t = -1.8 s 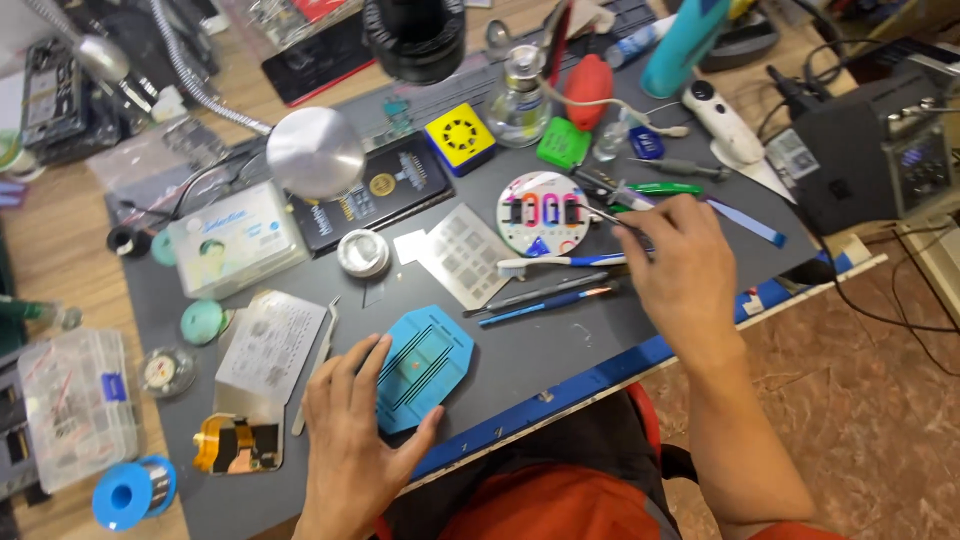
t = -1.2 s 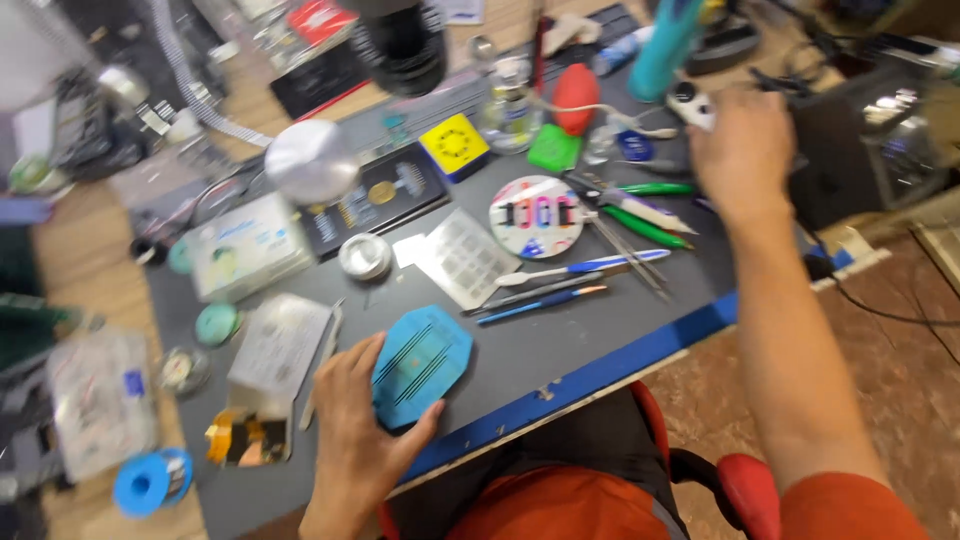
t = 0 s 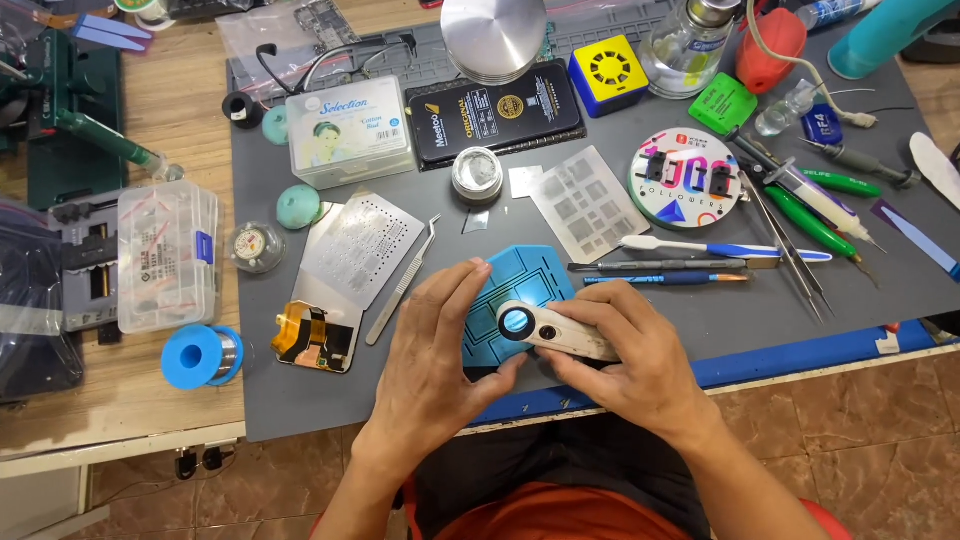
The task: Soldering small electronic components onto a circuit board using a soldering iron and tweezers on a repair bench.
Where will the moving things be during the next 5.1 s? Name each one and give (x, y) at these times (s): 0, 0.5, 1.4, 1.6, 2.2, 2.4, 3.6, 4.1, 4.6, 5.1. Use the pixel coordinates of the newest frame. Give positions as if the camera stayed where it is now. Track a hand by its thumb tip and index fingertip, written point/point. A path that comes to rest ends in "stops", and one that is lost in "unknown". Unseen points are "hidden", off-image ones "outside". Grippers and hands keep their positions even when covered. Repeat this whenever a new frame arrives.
white handheld magnifier: (555, 332) (557, 337) (558, 338) (558, 337) (555, 333) (554, 333) (556, 339) (556, 339) (556, 340) (703, 295)
right hand: (546, 352)/(556, 306) (546, 356)/(559, 309) (548, 357)/(563, 313) (548, 356)/(564, 312) (545, 357)/(561, 310) (545, 358)/(560, 310) (547, 359)/(561, 313) (548, 359)/(561, 313) (548, 360)/(561, 314) (680, 323)/(704, 272)

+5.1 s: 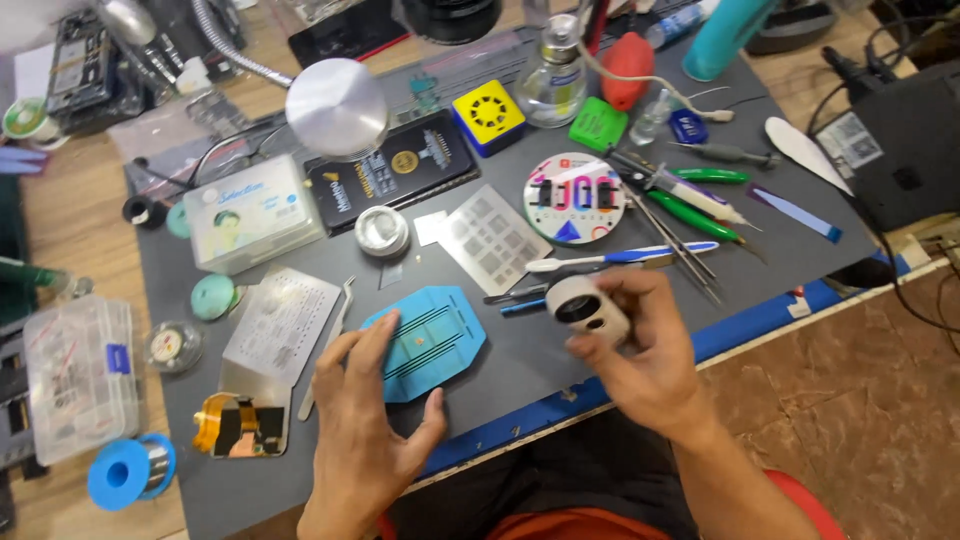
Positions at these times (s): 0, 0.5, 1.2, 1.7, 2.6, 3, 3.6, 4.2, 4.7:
white handheld magnifier: (588, 310) (770, 153) (471, 383) (476, 380) (478, 381) (478, 381) (535, 335) (753, 117) (738, 119)
flux syringe with black plunger: (682, 191) (682, 191) (682, 191) (682, 191) (682, 191) (682, 191) (682, 191) (682, 191) (690, 164)
left hand: (440, 394)/(392, 319) (455, 389)/(383, 320) (451, 393)/(379, 340) (455, 392)/(378, 341) (457, 394)/(379, 340) (455, 394)/(379, 341) (452, 392)/(379, 328) (446, 395)/(388, 314) (455, 398)/(386, 322)
right hand: (585, 336)/(601, 282) (763, 164)/(765, 154) (472, 406)/(468, 357) (475, 405)/(472, 357) (477, 405)/(474, 357) (476, 405)/(475, 356) (537, 363)/(537, 309) (722, 127)/(744, 103) (679, 185)/(702, 135)

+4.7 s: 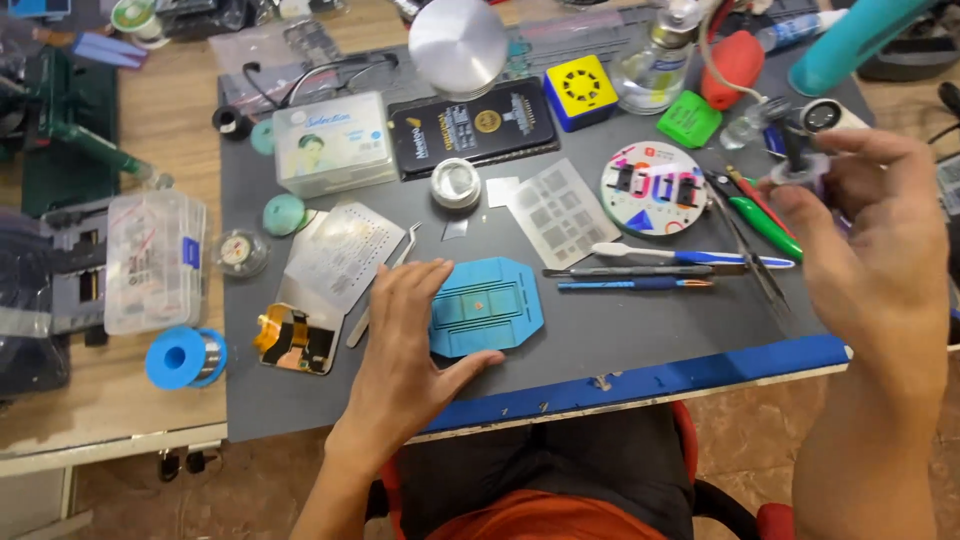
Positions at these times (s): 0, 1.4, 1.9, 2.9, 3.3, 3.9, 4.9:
flux syringe with black plunger: (799, 168) (553, 249) (552, 247) (848, 183) (776, 173) (787, 176) (787, 176)
left hand: (499, 357)/(452, 268) (499, 364)/(449, 269) (500, 363)/(448, 269) (487, 366)/(450, 272) (475, 345)/(442, 271) (451, 328)/(434, 340) (475, 345)/(452, 361)
right hand: (780, 189)/(819, 140) (593, 217)/(561, 282) (590, 212)/(560, 280) (782, 210)/(834, 131) (766, 186)/(771, 149) (664, 284)/(666, 262) (628, 375)/(643, 344)

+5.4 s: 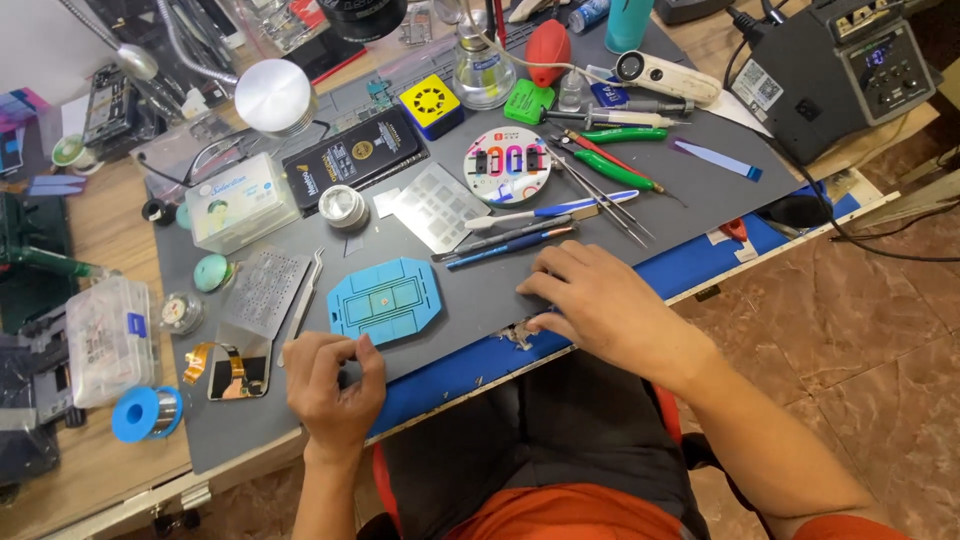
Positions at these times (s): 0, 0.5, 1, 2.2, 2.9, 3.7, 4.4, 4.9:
blue-lined pull-out drawer: (540, 342) (575, 321) (609, 363) (651, 370) (651, 370) (607, 376) (573, 321) (565, 296)
green desoldering wick spool: (211, 272) (211, 272) (211, 272) (211, 272) (211, 272) (211, 272) (207, 269) (185, 280)
left hand: (362, 336)/(360, 361) (482, 401)/(471, 397) (538, 494)/(509, 506) (490, 445)/(467, 386) (445, 420)/(337, 360) (163, 412)/(141, 387) (207, 277)/(181, 250) (209, 285)/(186, 257)
right hand: (532, 327)/(530, 297) (588, 342)/(596, 338) (641, 441)/(660, 444) (544, 400)/(533, 333) (525, 415)/(503, 312) (584, 489)/(573, 462) (539, 384)/(544, 373) (453, 345)/(456, 333)

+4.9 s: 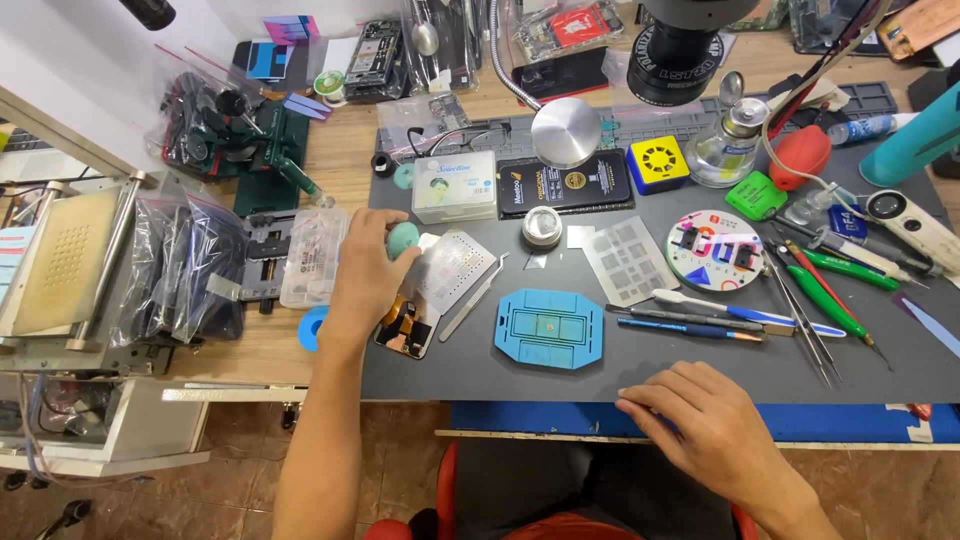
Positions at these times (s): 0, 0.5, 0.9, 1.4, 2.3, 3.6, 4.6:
green desoldering wick spool: (401, 239) (479, 310) (513, 319) (522, 319) (563, 326) (582, 322) (599, 331)
green-handled wire cutters: (825, 279) (825, 279) (825, 279) (825, 279) (816, 275) (755, 321) (669, 341)
left hand: (417, 250)/(410, 221) (494, 332)/(474, 291) (536, 334)/(511, 315) (548, 322)/(520, 312) (561, 312)/(590, 305) (631, 306)/(627, 327) (648, 321)/(648, 333)
right hand: (622, 406)/(630, 398) (831, 289)/(827, 274) (820, 322)/(816, 304) (899, 312)/(898, 300) (830, 296)/(842, 291) (817, 303)/(734, 288) (688, 344)/(655, 363)

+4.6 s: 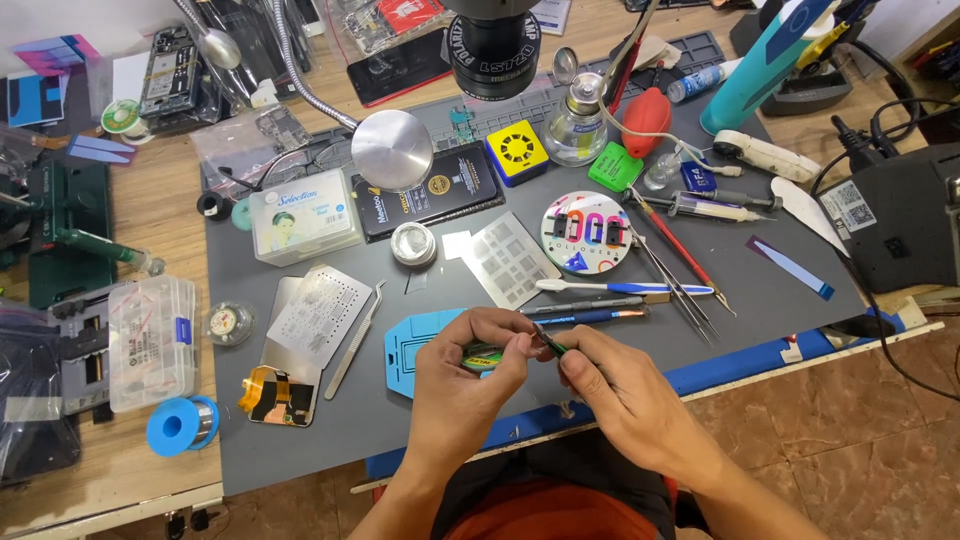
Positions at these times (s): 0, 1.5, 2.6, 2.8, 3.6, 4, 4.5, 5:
green desoldering wick spool: (482, 359) (446, 417) (541, 339) (545, 335) (576, 337) (542, 335) (443, 391) (391, 393)
green-handled wire cutters: (555, 345) (734, 258) stops
green-grip soldering iron: hidden hidden outside outside outside outside (812, 322) (512, 389)
left hand: (526, 338)/(527, 351) (473, 428)/(463, 380) (572, 332)/(564, 325) (579, 336)/(560, 315) (601, 348)/(586, 300) (564, 366)/(537, 281) (459, 403)/(454, 368) (413, 417)/(393, 374)
right hand: (568, 354)/(547, 371) (497, 386)/(497, 399) outside outside outside outside (785, 327)/(785, 311) (524, 399)/(521, 381)

